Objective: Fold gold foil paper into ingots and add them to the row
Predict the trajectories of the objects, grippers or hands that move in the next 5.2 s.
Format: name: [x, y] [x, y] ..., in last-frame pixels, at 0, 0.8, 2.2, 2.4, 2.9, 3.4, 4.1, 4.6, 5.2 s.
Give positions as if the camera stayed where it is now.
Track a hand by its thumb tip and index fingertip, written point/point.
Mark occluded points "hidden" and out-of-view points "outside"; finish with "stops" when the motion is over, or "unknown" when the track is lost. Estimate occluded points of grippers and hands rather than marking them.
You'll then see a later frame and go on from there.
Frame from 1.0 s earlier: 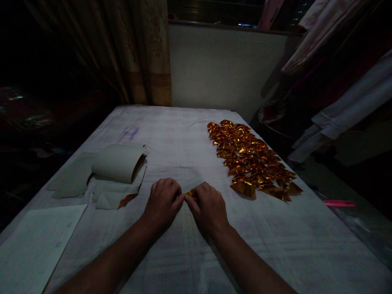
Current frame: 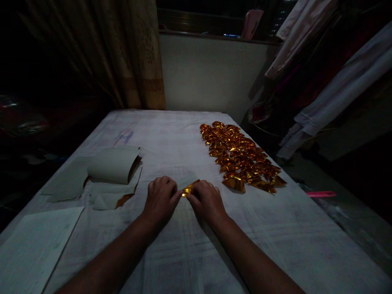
left hand: [181, 192]/[176, 194] [183, 201]/[188, 196] [174, 195]/[180, 196] [176, 203]/[185, 198] [186, 213]/[192, 199] stops
right hand: [190, 195]/[192, 195] [198, 193]/[194, 193] [193, 200]/[191, 199] [192, 205]/[189, 203] [196, 198]/[197, 199] [196, 194]/[200, 198] [196, 194]/[200, 197] [193, 191]/[197, 194] [194, 188]/[197, 191]

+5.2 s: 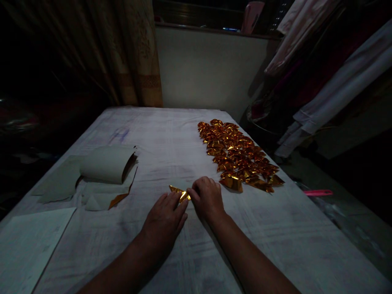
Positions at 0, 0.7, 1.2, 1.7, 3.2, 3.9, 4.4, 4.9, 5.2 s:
left hand: [183, 211]/[190, 200] [181, 210]/[189, 200] [170, 198]/[176, 187] [177, 204]/[179, 193] [173, 194]/[175, 191] [172, 196]/[180, 190] [185, 206]/[191, 191] [168, 214]/[173, 196] [168, 213]/[174, 195]
right hand: [190, 188]/[193, 191] [194, 194]/[191, 194] [185, 205]/[186, 198] [182, 203]/[187, 198] [193, 190]/[192, 192] [179, 206]/[181, 185] [185, 207]/[188, 186] [186, 205]/[189, 185] [187, 203]/[192, 183]

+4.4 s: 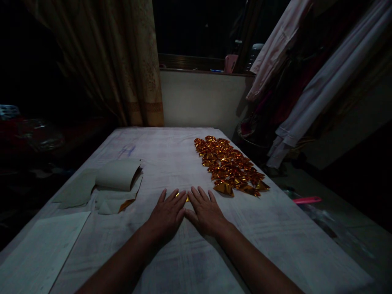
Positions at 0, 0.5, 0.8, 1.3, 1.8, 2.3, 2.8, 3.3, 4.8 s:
left hand: [184, 210]/[189, 197] [169, 217]/[174, 202] [170, 216]/[174, 201] [168, 216]/[174, 202] [182, 208]/[184, 196] [171, 216]/[175, 203] [172, 202]/[175, 202] [173, 195]/[174, 193] [171, 193]/[168, 184]
right hand: [184, 211]/[187, 193] [185, 209]/[188, 192] [186, 207]/[190, 191] [182, 212]/[182, 196] [184, 211]/[185, 195] [185, 213]/[185, 195] [189, 204]/[184, 195] [193, 193]/[189, 192] [191, 199]/[189, 188]

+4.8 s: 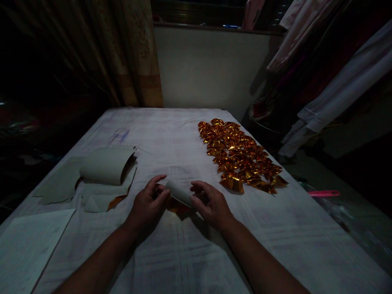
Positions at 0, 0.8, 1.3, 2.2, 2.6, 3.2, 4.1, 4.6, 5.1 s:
gold foil paper sheet: [180, 198] [179, 192] [176, 203] [179, 189] stops
left hand: [168, 190]/[166, 178] [169, 188]/[164, 172] [168, 191]/[176, 187] [174, 199]/[179, 186] [172, 195]/[177, 187] [172, 206]/[177, 196] [174, 199]/[175, 197] stops
right hand: [193, 197]/[190, 184] [192, 199]/[188, 199] [195, 202]/[184, 192] [188, 199]/[183, 194] [179, 214]/[177, 204] [175, 212]/[173, 198] [183, 200]/[181, 202] stops

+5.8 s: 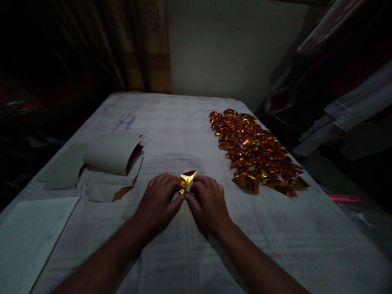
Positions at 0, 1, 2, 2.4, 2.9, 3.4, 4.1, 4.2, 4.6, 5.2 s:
left hand: [182, 195]/[183, 192] [177, 190]/[181, 191] [185, 200]/[187, 191] [184, 205]/[192, 193] [184, 207]/[191, 192] [185, 206]/[192, 193] [186, 206]/[197, 192] [186, 206]/[197, 192] [187, 207]/[196, 191] [188, 207]/[196, 195]
right hand: [190, 193]/[190, 194] [212, 189]/[201, 176] [195, 195]/[191, 194] [203, 191]/[198, 190] [209, 198]/[200, 189] [202, 193]/[199, 192] [200, 188]/[201, 190] [200, 188]/[202, 191] [204, 189]/[206, 191] [204, 187]/[204, 188]

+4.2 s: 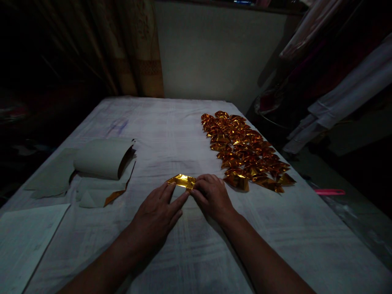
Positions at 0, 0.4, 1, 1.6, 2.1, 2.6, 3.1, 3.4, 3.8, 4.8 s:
left hand: [178, 208]/[188, 193] [179, 208]/[188, 192] [180, 208]/[188, 196] [179, 207]/[187, 194] [178, 208]/[187, 195] [179, 208]/[187, 194] [173, 196]/[178, 188] [168, 192]/[175, 186] [165, 191]/[173, 187] [170, 192]/[170, 194]
right hand: [193, 189]/[194, 192] [196, 190]/[198, 192] [196, 188]/[196, 189] [196, 189]/[190, 180] [198, 187]/[194, 176] [193, 193]/[186, 188] [188, 197]/[183, 190] [185, 195]/[181, 190] [185, 194]/[181, 188] [191, 200]/[179, 190]

